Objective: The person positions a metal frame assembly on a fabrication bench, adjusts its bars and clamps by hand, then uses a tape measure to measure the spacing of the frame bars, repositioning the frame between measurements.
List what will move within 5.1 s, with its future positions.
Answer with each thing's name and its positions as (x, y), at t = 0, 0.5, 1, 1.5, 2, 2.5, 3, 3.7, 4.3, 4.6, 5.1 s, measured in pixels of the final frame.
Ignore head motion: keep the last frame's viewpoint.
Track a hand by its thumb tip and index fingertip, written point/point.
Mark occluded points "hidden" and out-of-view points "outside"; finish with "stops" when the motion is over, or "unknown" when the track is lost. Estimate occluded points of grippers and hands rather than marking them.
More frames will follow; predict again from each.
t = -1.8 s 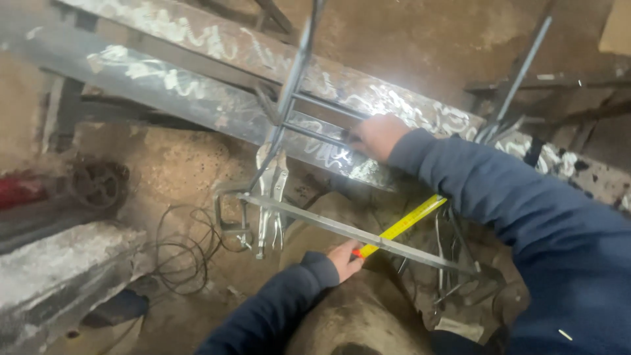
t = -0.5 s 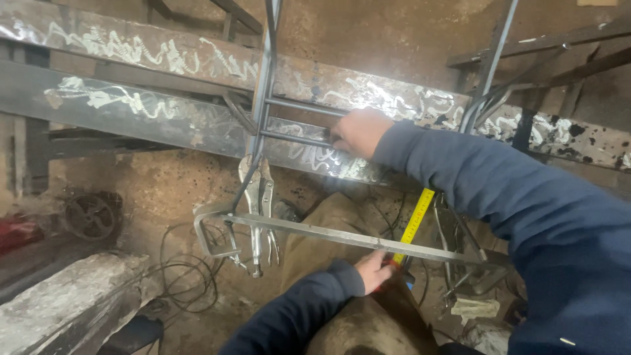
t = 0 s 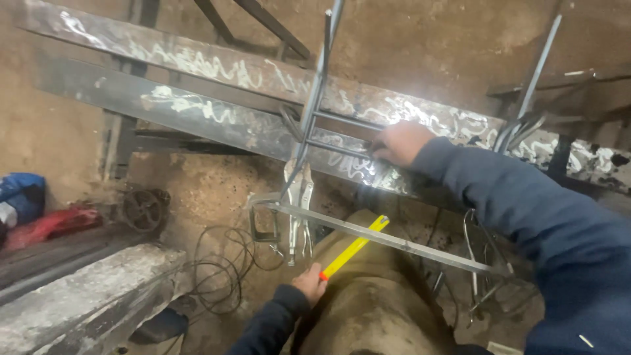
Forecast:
red tape measure with yellow blade: (321, 279) (291, 288) (295, 286) (301, 284) (301, 284) (227, 333) (156, 250) (342, 191) (465, 74) (474, 41) (397, 35)
short round steel rod: (367, 157) (415, 170) stops
left hand: (325, 281)/(318, 272) (296, 289)/(288, 280) (302, 286)/(295, 276) (305, 284)/(297, 270) (305, 285)/(297, 269) (240, 327)/(236, 318) (166, 238)/(153, 225) (334, 167)/(330, 150) (301, 117)/(294, 116) (289, 138)/(282, 133) (308, 128)/(311, 125)
right hand: (378, 158)/(375, 151) (492, 194)/(495, 185) (478, 203)/(484, 187) (479, 198)/(487, 185) (479, 197)/(487, 184) (482, 181)/(499, 167) (451, 162)/(465, 152) (346, 253)/(362, 130) (459, 97)/(454, 51) (484, 59)/(455, 40) (398, 56)/(373, 52)

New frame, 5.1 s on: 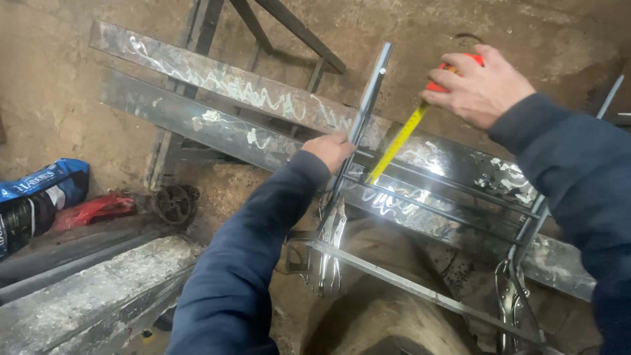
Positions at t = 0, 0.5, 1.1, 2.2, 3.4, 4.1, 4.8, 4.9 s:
red tape measure with yellow blade: (454, 75) (423, 61) (418, 63) (521, 83) (516, 90) (565, 108) stops
right hand: (452, 97)/(425, 89) (419, 84)/(397, 80) (415, 85)/(393, 80) (520, 109)/(486, 99) (515, 119)/(485, 109) (555, 144)/(547, 138) (567, 152)/(564, 145) (568, 153)/(561, 145)

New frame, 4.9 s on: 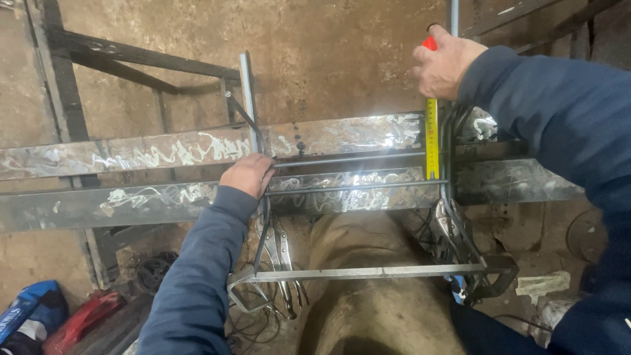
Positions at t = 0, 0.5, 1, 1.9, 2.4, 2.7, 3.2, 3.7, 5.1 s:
red tape measure with yellow blade: (430, 51) (429, 50) (427, 39) (432, 170) (428, 180) (423, 182) (420, 183) (418, 185) (473, 206)
short round steel rod: (354, 160) (354, 160) (354, 160) (354, 160) (354, 160) (354, 160) (354, 160) (354, 160) (368, 162)
left hand: (272, 170)/(270, 164) (270, 171)/(268, 164) (238, 178)/(232, 169) (218, 244)/(212, 237) (221, 243)/(215, 236) (222, 243)/(214, 236) (222, 243)/(215, 237) (221, 242)/(215, 236) (277, 172)/(270, 173)
right hand: (449, 88)/(441, 83) (448, 87)/(444, 81) (422, 64)/(396, 55) (421, 184)/(412, 144) (417, 191)/(408, 155) (414, 192)/(401, 159) (411, 193)/(400, 160) (408, 193)/(399, 161) (479, 221)/(465, 193)

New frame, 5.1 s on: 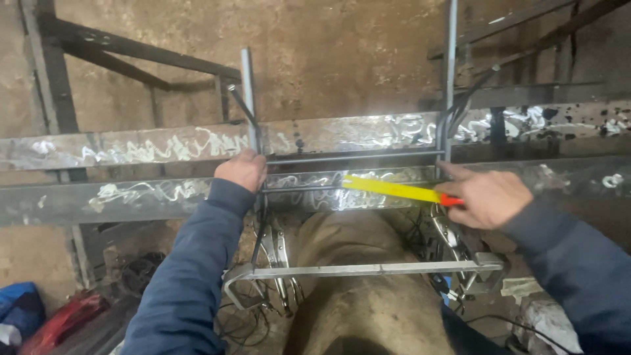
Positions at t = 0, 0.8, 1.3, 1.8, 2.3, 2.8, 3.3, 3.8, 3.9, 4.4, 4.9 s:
red tape measure with yellow blade: (454, 200) (450, 198) (448, 194) (448, 172) (456, 185) (453, 184) (453, 180) stops
right hand: (458, 215)/(446, 188) (449, 211)/(433, 185) (445, 206)/(429, 178) (448, 183)/(435, 161) (455, 198)/(440, 175) (448, 196)/(435, 171) (451, 192)/(440, 168) stops

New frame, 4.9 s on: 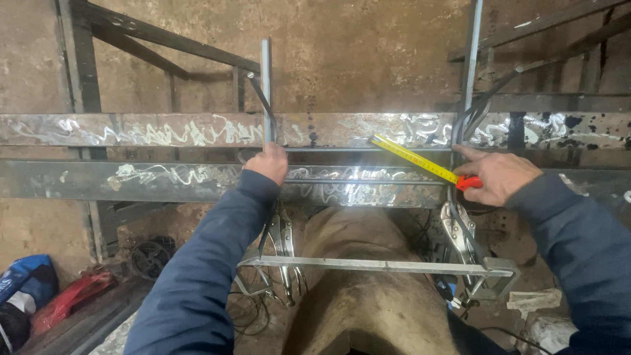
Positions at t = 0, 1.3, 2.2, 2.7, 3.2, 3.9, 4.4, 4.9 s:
red tape measure with yellow blade: (470, 182) (249, 179) (196, 194) stops
short round steel rod: (366, 149) (369, 161) (369, 161) (373, 157) (372, 155) (372, 158) (372, 158) (365, 157)
left hand: (276, 159)/(273, 154) (232, 176)/(235, 148) (265, 168)/(257, 155) (283, 160)/(280, 159) (283, 160)/(279, 157) (274, 164)/(277, 159) (254, 168)/(248, 161) (272, 163)/(272, 161)
right hand: (467, 194)/(458, 169) (250, 181)/(244, 125) (458, 170)/(466, 155) (465, 160)/(467, 158) (465, 162)/(465, 152) (466, 167)/(474, 158) (471, 174)/(484, 166) (455, 161)/(461, 153)

